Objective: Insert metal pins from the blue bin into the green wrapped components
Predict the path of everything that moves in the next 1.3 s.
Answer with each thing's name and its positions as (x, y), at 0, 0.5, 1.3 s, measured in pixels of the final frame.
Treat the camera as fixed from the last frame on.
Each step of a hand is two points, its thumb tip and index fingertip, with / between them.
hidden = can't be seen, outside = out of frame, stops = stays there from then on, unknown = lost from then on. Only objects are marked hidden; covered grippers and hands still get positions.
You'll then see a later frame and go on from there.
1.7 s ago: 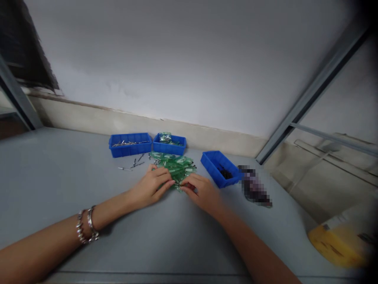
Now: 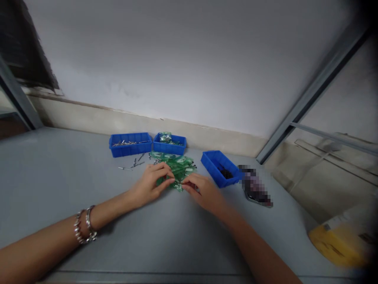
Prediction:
left hand: (174, 181)/(173, 184) (173, 181)/(172, 184) (119, 139)/(116, 141)
right hand: (183, 185)/(183, 189) (183, 186)/(182, 191) (251, 181)/(266, 176)

